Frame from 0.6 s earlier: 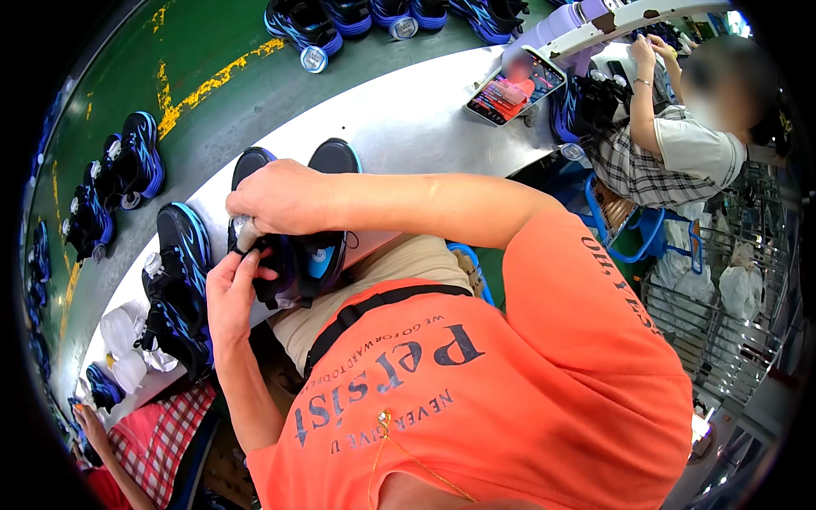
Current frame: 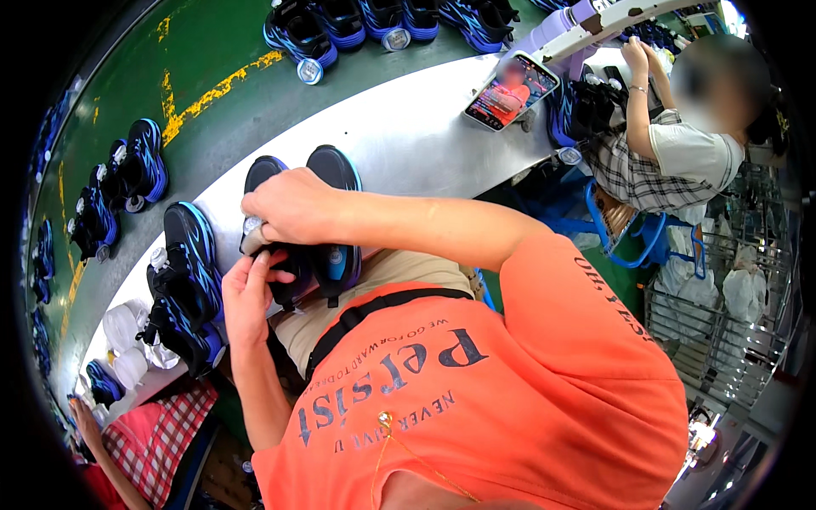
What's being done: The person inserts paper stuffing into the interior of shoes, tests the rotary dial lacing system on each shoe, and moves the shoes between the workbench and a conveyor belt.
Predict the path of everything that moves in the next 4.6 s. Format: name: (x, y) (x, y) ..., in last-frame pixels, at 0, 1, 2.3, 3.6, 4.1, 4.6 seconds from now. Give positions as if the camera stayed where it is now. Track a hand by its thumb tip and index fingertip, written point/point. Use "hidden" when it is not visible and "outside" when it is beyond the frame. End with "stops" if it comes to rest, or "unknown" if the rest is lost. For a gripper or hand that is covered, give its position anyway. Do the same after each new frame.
black and blue sneaker with lacing dial: (274, 235) (293, 214) stops
black and blue sneaker with lacing dial: (335, 229) (346, 238) (356, 217) (357, 209) (356, 207) (361, 195)
left hand: (263, 252)/(277, 253) (314, 275)/(313, 260) (363, 245)/(373, 244) (375, 239)/(384, 243) (372, 242)/(382, 241) (303, 219)/(289, 200)
right hand: (264, 239)/(259, 217) (332, 256)/(317, 240) (361, 228)/(339, 217) (372, 201)/(350, 197) (375, 225)/(345, 210) (311, 169)/(303, 149)

